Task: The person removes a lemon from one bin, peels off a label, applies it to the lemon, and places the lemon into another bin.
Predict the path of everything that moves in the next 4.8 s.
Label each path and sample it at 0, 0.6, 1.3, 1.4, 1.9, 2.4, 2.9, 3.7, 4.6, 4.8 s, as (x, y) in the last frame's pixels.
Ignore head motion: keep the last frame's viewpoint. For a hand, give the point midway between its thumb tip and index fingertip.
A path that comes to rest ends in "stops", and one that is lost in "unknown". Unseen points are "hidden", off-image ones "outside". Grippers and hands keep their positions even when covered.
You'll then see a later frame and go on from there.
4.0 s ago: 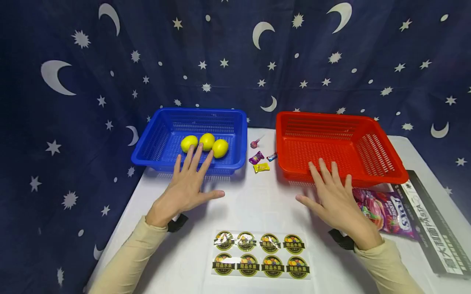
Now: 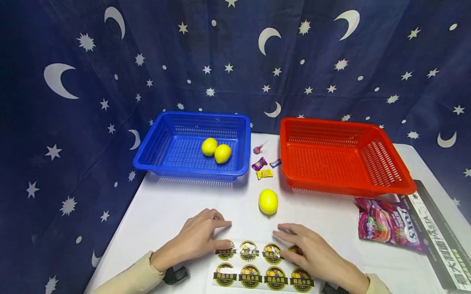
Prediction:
yellow lemon: (268, 202) (268, 202) (268, 202) (270, 203) (270, 203) (270, 202) (273, 202) (318, 165) (297, 158) (297, 160)
round black and gold sticker: (226, 251) (231, 250) (271, 199) (270, 199) (272, 202) (270, 200) (274, 200) (323, 163) (297, 156) (295, 157)
left hand: (233, 235) (232, 249) (270, 195) (271, 196) (273, 198) (270, 197) (271, 200) (292, 175) stops
right hand: (279, 242) (280, 257) (275, 201) (274, 202) (274, 202) (276, 199) (271, 203) (317, 164) (297, 157) (300, 154)

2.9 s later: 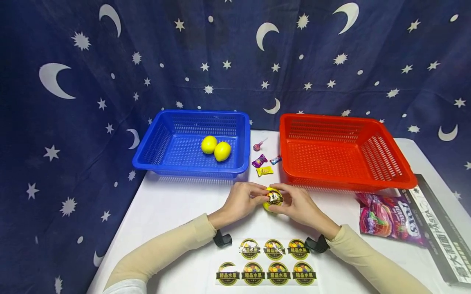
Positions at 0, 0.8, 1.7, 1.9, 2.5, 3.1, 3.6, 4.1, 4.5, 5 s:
yellow lemon: (273, 199) (318, 161) (297, 155) stops
yellow lemon: (209, 145) (209, 145) (209, 145) (209, 145) (209, 145) (209, 145) (210, 145) (201, 137) (236, 192) (259, 201)
round black and gold sticker: (274, 197) (323, 159) (297, 152) stops
left hand: (271, 197) (292, 172) (295, 171) (295, 170) (244, 149) (213, 136) (214, 145) (206, 138) (239, 192) (264, 202)
right hand: (271, 200) (317, 160) (297, 153) (300, 151) (271, 156) (239, 164) (240, 165) (250, 170) (262, 198) (264, 201)

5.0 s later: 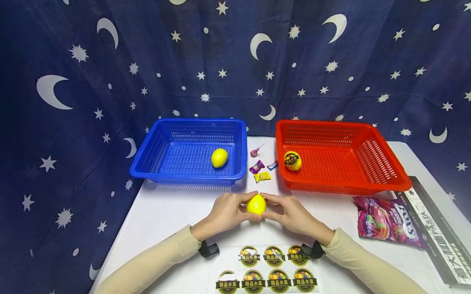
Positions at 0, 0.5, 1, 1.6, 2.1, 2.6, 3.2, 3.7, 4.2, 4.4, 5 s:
yellow lemon: (256, 206) (256, 206) (273, 209) (273, 209) (273, 209) (273, 209) (273, 210) (272, 214) (276, 213) stops
round black and gold sticker: (249, 256) (249, 256) (249, 256) (252, 257) (261, 210) (274, 205) (274, 207) (271, 208) (275, 207) (276, 207) (279, 211)
left hand: (261, 207) (254, 206) (251, 253) (252, 256) (261, 206) (273, 201) (273, 203) (271, 204) (272, 207) stops
right hand: (261, 206) (263, 206) (279, 232) (280, 256) (283, 234) (276, 215) (272, 213) (274, 205) (281, 208) (282, 210) (275, 214)

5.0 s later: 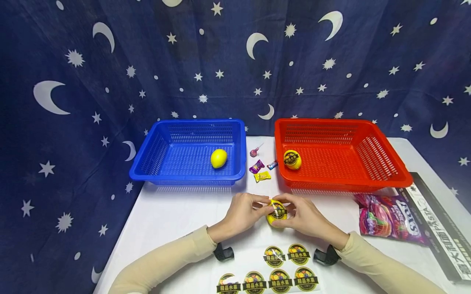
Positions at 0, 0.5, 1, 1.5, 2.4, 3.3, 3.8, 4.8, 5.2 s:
yellow lemon: (277, 213) (319, 153) (312, 160) (311, 161) (308, 164) stops
yellow lemon: (219, 158) (219, 158) (219, 158) (219, 158) (219, 158) (217, 150) (245, 209) (257, 213) (261, 213)
round black and gold sticker: (279, 211) (322, 150) (311, 157) (309, 157) (306, 160) stops
left hand: (275, 205) (290, 178) (290, 174) (289, 174) (217, 149) (223, 151) (250, 207) (263, 209) (264, 246)
right hand: (275, 214) (318, 155) (310, 157) (312, 152) (235, 171) (237, 172) (261, 208) (270, 214) (291, 259)

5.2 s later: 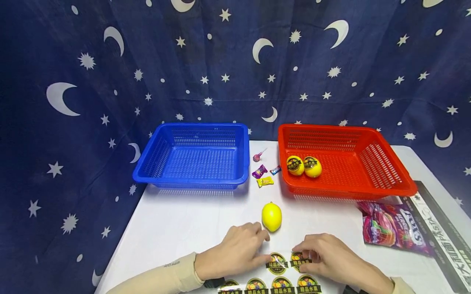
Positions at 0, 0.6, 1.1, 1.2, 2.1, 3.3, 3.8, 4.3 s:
yellow lemon: (272, 216) (272, 216) (272, 216) (272, 216) (268, 217) (269, 217) (315, 194) (339, 160)
round black and gold sticker: (277, 264) (277, 265) (271, 225) (266, 213) (269, 212) (269, 214) (318, 191) (339, 155)
left hand: (270, 250) (273, 266) (270, 224) (266, 212) (269, 207) (267, 212) (283, 194) (295, 181)
right hand: (297, 263) (297, 270) (292, 240) (286, 225) (271, 214) (265, 218) (313, 196) (340, 160)

